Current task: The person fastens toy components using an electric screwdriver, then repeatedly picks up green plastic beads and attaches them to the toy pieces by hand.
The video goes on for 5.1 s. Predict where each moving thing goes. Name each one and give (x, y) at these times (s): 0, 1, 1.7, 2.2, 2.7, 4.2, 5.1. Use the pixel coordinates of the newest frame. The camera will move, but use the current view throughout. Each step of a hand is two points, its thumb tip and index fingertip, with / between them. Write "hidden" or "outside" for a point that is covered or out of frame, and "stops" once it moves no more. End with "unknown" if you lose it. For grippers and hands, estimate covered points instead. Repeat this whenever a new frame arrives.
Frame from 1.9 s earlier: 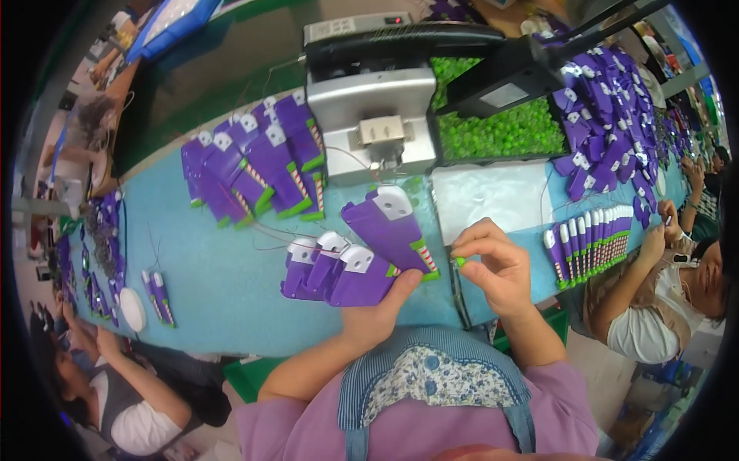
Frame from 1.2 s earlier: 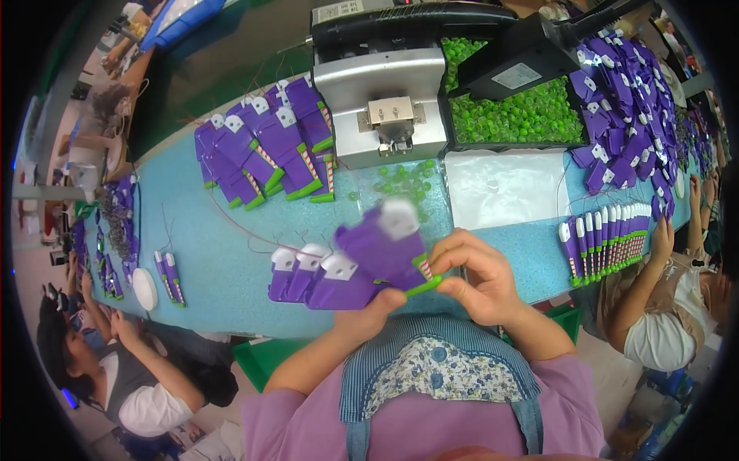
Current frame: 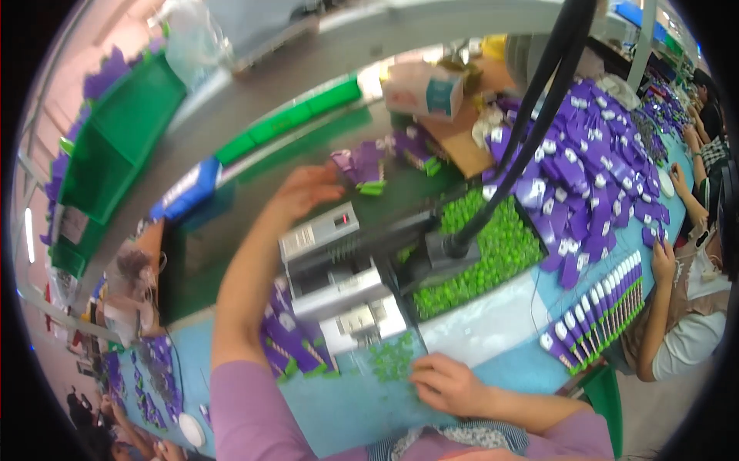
bunch of purple toy wings: hidden (268, 362) (388, 372) (384, 371) (391, 397) (366, 389) (369, 385)
green plastic bead: hidden (432, 380) (439, 385) (471, 333) (441, 404) hidden hidden
green plastic bead: hidden hidden hidden hidden hidden (427, 397) (475, 334)
left hand: (320, 176)/(332, 168) (290, 372)/(291, 362) (408, 397)/(409, 386) (410, 402)/(404, 380) (423, 413)/(414, 396) (392, 408)/(390, 396) (391, 405)/(390, 389)
right hand: (420, 385)/(414, 376) (437, 385)/(430, 375) (439, 394)/(439, 383) (477, 335)/(477, 328) (442, 409)/(440, 400) (433, 400)/(425, 391) (482, 337)/(481, 331)

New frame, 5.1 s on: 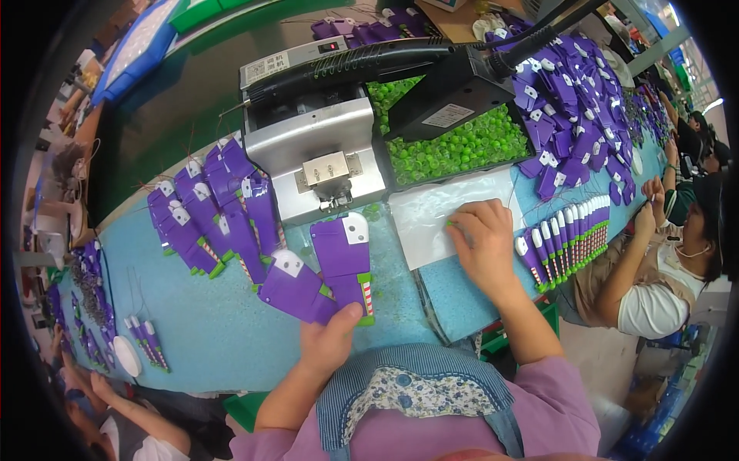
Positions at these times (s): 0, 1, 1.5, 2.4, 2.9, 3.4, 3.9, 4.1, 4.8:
bunch of purple toy wings: (323, 274) (329, 304) (210, 287) (340, 282) (323, 273) (329, 281) (326, 297) (314, 292) (251, 241)
green plastic bead: (449, 224) (401, 305) hidden hidden hidden hidden hidden hidden hidden
green plastic bead: hidden hidden hidden (391, 310) (453, 228) (439, 253) (405, 302) (392, 306) hidden
left hand: (352, 301)/(349, 280) (382, 312)/(371, 291) (255, 286)/(242, 284) (380, 308)/(371, 288) (348, 300)/(343, 276) (376, 296)/(363, 275) (378, 305)/(366, 288) (363, 309)/(350, 289) (276, 259)/(247, 254)
right hand: (456, 229)/(457, 220) (402, 314)/(405, 303) (384, 248)/(379, 245) (395, 317)/(394, 300) (455, 235)/(459, 225) (439, 261)/(440, 248) (405, 310)/(406, 299) (397, 311)/(400, 299) (403, 259)/(393, 248)

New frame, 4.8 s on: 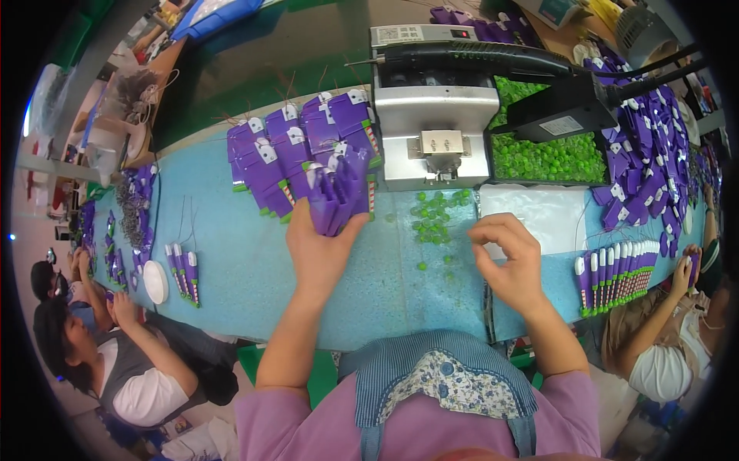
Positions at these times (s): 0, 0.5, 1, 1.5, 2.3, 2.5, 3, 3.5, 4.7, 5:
bunch of purple toy wings: (337, 194) (321, 237) (418, 245) (392, 246) (403, 266) (403, 265) (281, 224) (330, 122) (417, 242) (414, 239)
green plastic bead: hidden (477, 273) (466, 289) (524, 225) (478, 296) (471, 296) hidden hidden hidden hidden
green plastic bead: hidden hidden hidden hidden hidden hidden hidden hidden (495, 264) (524, 225)
left hand: (358, 216)/(329, 205) (373, 267)/(368, 238) (457, 289)/(454, 266) (428, 277)/(421, 248) (451, 289)/(447, 264) (449, 285)/(440, 258) (339, 236)/(330, 225) (364, 150)/(349, 147) (454, 280)/(444, 255) (433, 277)/(429, 248)
right hand: (481, 246)/(478, 234) (478, 280)/(478, 264) (466, 295)/(472, 280) (528, 231)/(533, 224) (474, 303)/(478, 290) (467, 305)/(474, 292) (459, 266)/(456, 261) (468, 264)/(465, 255) (495, 273)/(503, 264) (529, 230)/(534, 223)

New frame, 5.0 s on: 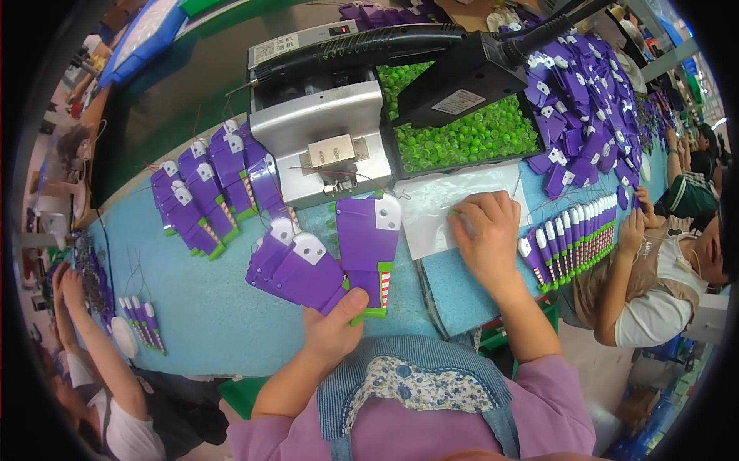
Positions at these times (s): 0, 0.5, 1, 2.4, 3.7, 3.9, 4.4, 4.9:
bunch of purple toy wings: (329, 256) (324, 274) (320, 277) (258, 28) hidden hidden hidden hidden
bunch of purple toy wings: hidden hidden hidden hidden (246, 210) (317, 255) (354, 250) (348, 249)
green plastic bead: (453, 214) (419, 287) (398, 296) hidden hidden hidden hidden hidden
green plastic bead: hidden hidden hidden hidden (393, 266) (387, 283) (401, 285) (450, 209)
left hand: (355, 292)/(349, 262) (366, 296)/(359, 270) (364, 295)/(356, 272) (278, 43)/(276, 46) (257, 231)/(262, 222) (339, 285)/(332, 265) (378, 284)/(371, 263) (363, 286)/(365, 265)
right hand: (459, 219)/(463, 211) (415, 296)/(412, 280) (397, 307)/(398, 294) (386, 284)/(380, 276) (400, 272)/(394, 262) (392, 287)/(388, 270) (406, 286)/(409, 272) (457, 218)/(461, 208)

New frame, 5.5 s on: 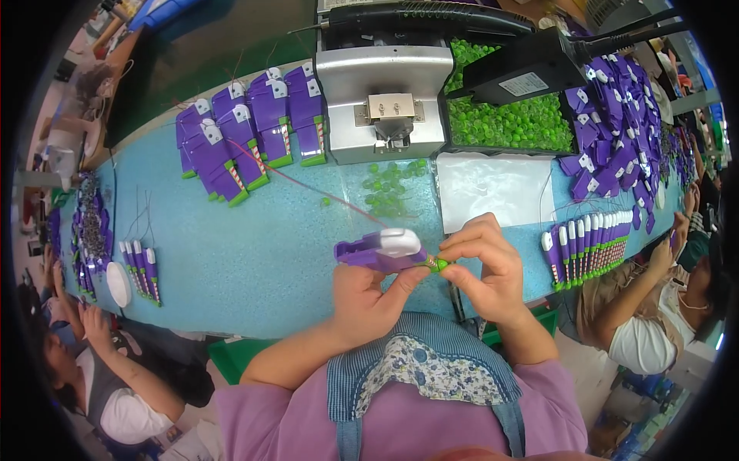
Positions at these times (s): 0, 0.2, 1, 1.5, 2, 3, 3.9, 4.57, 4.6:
bunch of purple toy wings: (381, 251) (380, 242) (189, 173) (360, 224) (358, 216) (360, 242) (239, 151) (357, 220) (360, 219)
green plastic bead: hidden hidden hidden (409, 267) (475, 211) (435, 265) hidden hidden hidden
left hand: (420, 275)/(420, 260) (411, 272)/(406, 253) (237, 177)/(220, 177) (399, 265)/(391, 238) (382, 246)/(381, 225) (412, 266)/(407, 246) (267, 171)/(241, 174) (402, 256)/(400, 239) (403, 255)/(401, 238)
right hand: (441, 272)/(446, 260) (425, 275)/(433, 267) (370, 220)/(362, 212) (413, 274)/(415, 261) (470, 227)/(478, 214) (434, 271)/(438, 260) (428, 220)/(424, 211) (419, 269)/(425, 252) (420, 268)/(427, 253)

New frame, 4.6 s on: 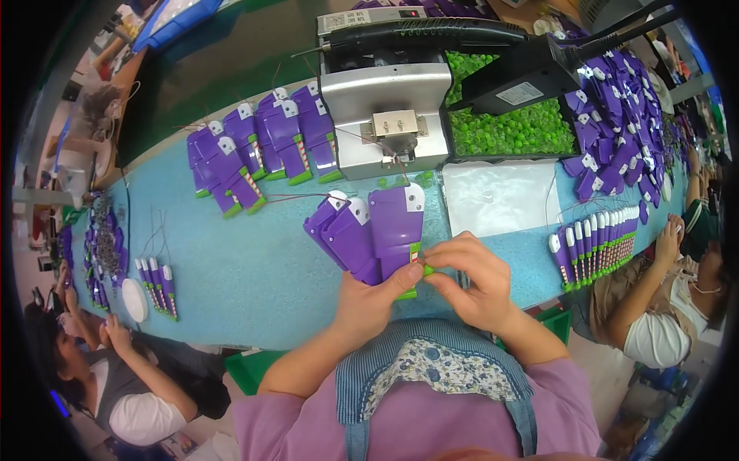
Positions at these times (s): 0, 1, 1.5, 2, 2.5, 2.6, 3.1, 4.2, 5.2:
bunch of purple toy wings: (369, 232) (364, 245) (350, 240) (212, 192) (312, 231) (353, 235) (359, 231) (369, 258) (281, 137)
green plastic bead: (428, 270) (461, 260) (425, 267) hidden hidden hidden hidden hidden hidden
green plastic bead: hidden hidden hidden hidden (427, 256) (428, 266) (474, 230) (443, 267) hidden
left hand: (413, 264)/(410, 248) (420, 266)/(411, 244) (398, 262)/(388, 240) (249, 199)/(228, 202) (366, 257)/(343, 227) (406, 267)/(386, 234) (400, 262)/(390, 233) (422, 272)/(412, 252) (299, 161)/(267, 163)
right hand: (429, 276)/(435, 261) (459, 267)/(460, 252) (429, 273)/(434, 265) (425, 230)/(421, 225) (431, 263)/(425, 246) (427, 274)/(427, 255) (474, 240)/(480, 227) (441, 277)/(445, 264) (419, 215)/(414, 208)

